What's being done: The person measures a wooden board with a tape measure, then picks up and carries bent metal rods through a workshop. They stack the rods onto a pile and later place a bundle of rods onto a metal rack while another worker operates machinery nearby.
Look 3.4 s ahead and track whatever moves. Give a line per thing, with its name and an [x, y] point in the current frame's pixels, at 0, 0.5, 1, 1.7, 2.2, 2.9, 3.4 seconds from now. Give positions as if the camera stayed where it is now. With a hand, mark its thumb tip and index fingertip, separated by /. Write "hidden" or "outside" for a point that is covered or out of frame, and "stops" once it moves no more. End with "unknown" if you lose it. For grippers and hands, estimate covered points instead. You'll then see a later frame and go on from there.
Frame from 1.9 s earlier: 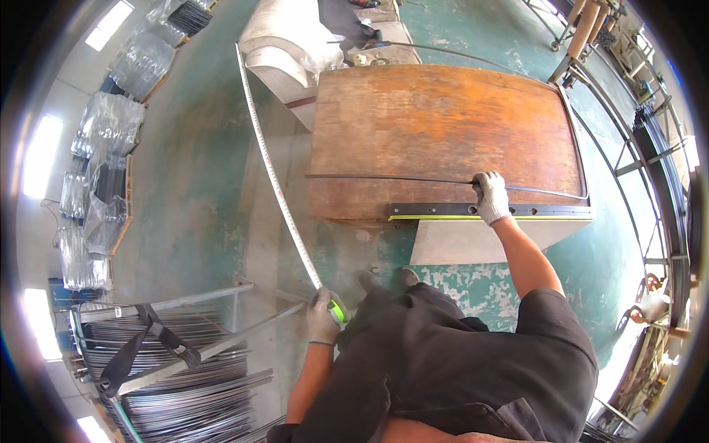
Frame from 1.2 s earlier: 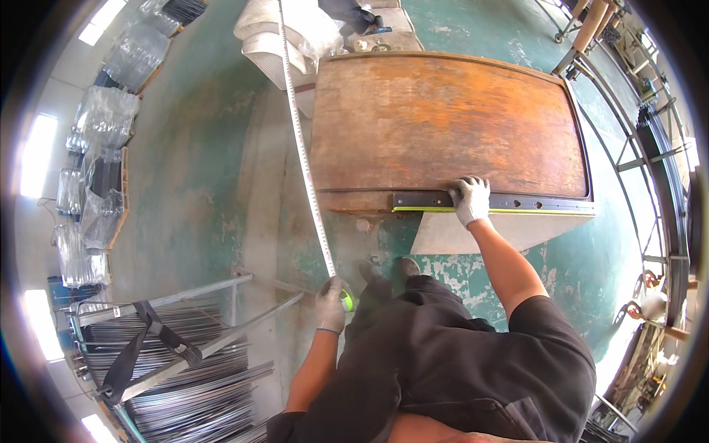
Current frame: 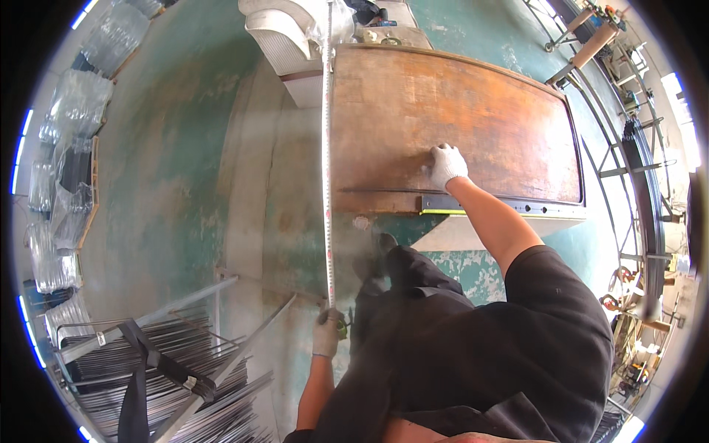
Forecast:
green tape measure: [338, 324] [340, 327] [349, 320] [347, 309] [346, 320] stops
U-shaped bent metal rod: [577, 150] [572, 132] [564, 120] [561, 117] [559, 116] [461, 210] [465, 210]
left hand: [334, 308]/[341, 318] [335, 310]/[342, 321] [350, 306]/[355, 310] [347, 294]/[353, 296] [347, 308]/[353, 311] stops
right hand: [430, 170]/[433, 153] [398, 75]/[404, 53] [389, 70]/[397, 48] stops

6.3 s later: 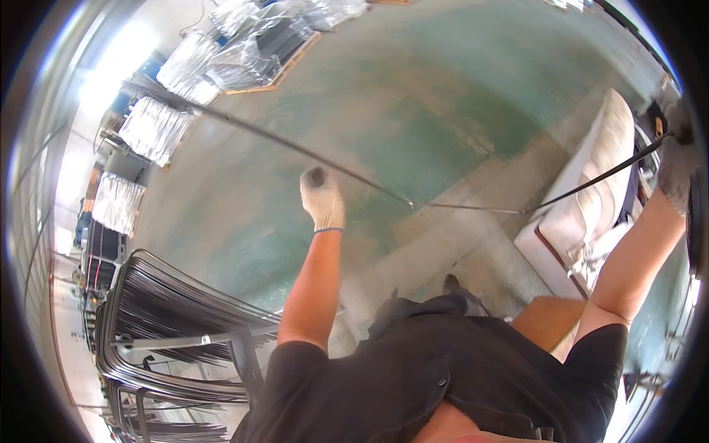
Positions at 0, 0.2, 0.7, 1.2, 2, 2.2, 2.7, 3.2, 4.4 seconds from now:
U-shaped bent metal rod: hidden [447, 168] [308, 117] [231, 123] [161, 181] [150, 194] [132, 226] [119, 255] [105, 307]
left hand: [329, 169]/[319, 170] [320, 170]/[315, 167] [261, 161]/[261, 162] [202, 173]/[204, 175] [155, 218]/[154, 217] [149, 229]/[148, 228] [137, 258]/[136, 258] [121, 279]/[121, 280] [109, 325]/[110, 326]

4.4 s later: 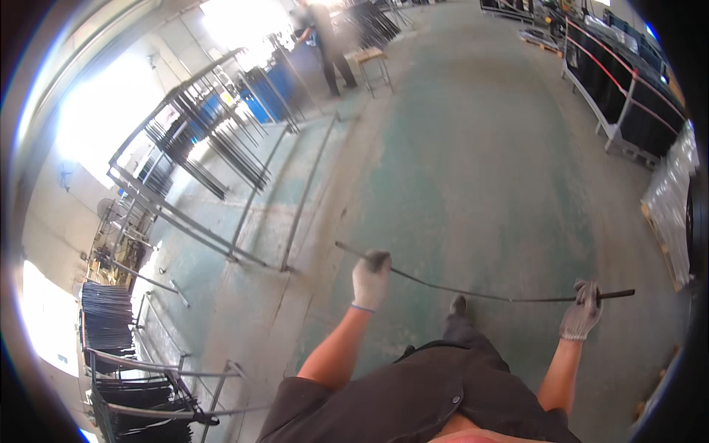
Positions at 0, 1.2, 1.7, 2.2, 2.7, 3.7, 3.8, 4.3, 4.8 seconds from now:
U-shaped bent metal rod: [470, 293] [431, 68] [407, 32] [408, 29] [407, 23] [399, 11] [398, 11] [393, 15] [391, 18]
left hand: [387, 261]/[387, 258] [389, 68]/[388, 68] [370, 26]/[369, 26] [381, 21]/[380, 22] [378, 26]/[377, 27] [378, 12]/[377, 12] [377, 12]/[375, 13] [367, 13]/[362, 12] [363, 8]/[358, 7]
right hand: [592, 281]/[586, 301] [478, 49]/[479, 53] [442, 5]/[446, 10] [443, 8]/[443, 10] [427, 3]/[428, 4] outside outside outside outside

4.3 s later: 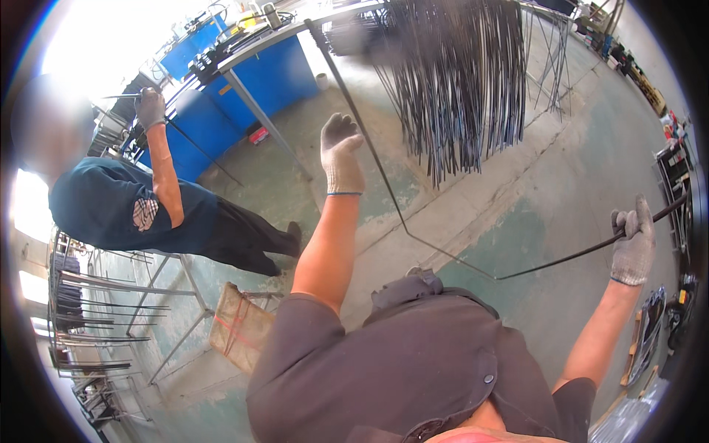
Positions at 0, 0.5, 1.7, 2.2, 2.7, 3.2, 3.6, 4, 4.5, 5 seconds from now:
U-shaped bent metal rod: [451, 256] [461, 212] [570, 220] [585, 196] [590, 155] [606, 129] [609, 116] [593, 91] [583, 70] [559, 39]
left hand: [356, 139]/[338, 115] [356, 91]/[337, 70] [516, 162]/[509, 163] [541, 159]/[534, 162] [566, 122]/[560, 125] [575, 105]/[571, 107] [588, 84]/[586, 87] [589, 65]/[586, 66] [567, 59]/[565, 60] [542, 32]/[542, 33]
right hand: [640, 202]/[635, 199] [637, 134]/[632, 123] [656, 196]/[654, 209] [650, 211]/[650, 207] [647, 192]/[643, 197] [650, 142]/[648, 146] [649, 132]/[647, 135] [627, 106]/[625, 109] [612, 57]/[612, 60] [572, 13]/[574, 17]

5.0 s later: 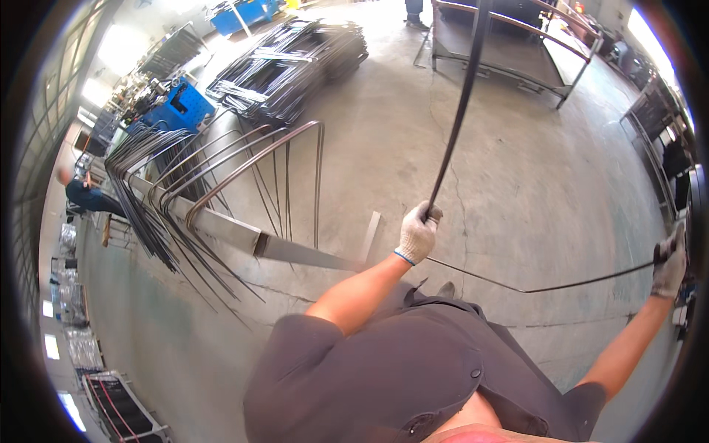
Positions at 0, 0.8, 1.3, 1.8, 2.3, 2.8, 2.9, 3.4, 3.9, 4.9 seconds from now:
U-shaped bent metal rod: [474, 276] [427, 114] [383, 85] [325, 66] [289, 56] [292, 71] [292, 73] [295, 79] [301, 81] [308, 89]
left hand: [437, 210]/[438, 214] [341, 59]/[341, 55] [314, 104]/[314, 107] [282, 103]/[283, 103] [260, 90]/[254, 93] [265, 107]/[261, 110] [265, 111]/[262, 114] [263, 114]/[257, 116] [270, 116]/[271, 120] [277, 115]/[284, 116]
right hand: [680, 224]/[676, 243] [488, 99]/[489, 102] [413, 61]/[415, 66] [356, 45]/[360, 47] [312, 43]/[317, 45] [310, 57]/[313, 59] [310, 58]/[313, 59] [326, 68]/[329, 67] [335, 66]/[333, 65] [342, 74]/[345, 75]

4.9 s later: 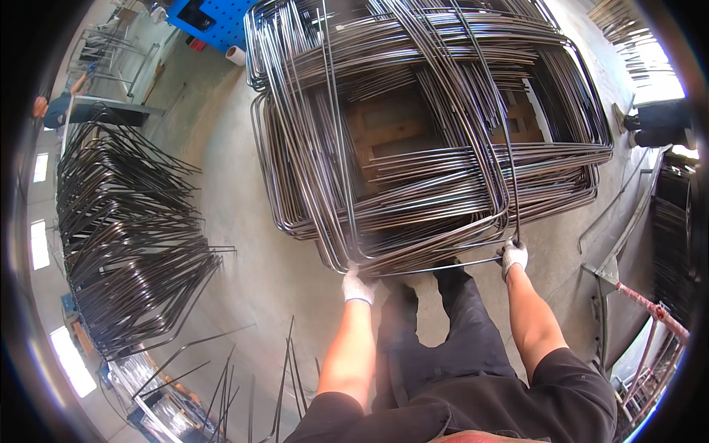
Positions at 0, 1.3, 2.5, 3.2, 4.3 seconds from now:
U-shaped bent metal rod: [434, 268] [447, 237] stops
bundle of bent metal rods: [421, 246] [418, 260] [408, 275] [419, 266] [430, 263]
left hand: [350, 261]/[363, 259] [327, 264]/[318, 254] [322, 292]/[310, 284] [320, 278]/[317, 278] [331, 271]/[323, 273]
right hand: [507, 242]/[509, 238] [485, 192]/[490, 181] [488, 211]/[492, 208] [494, 197]/[496, 197] [512, 203]/[511, 190]

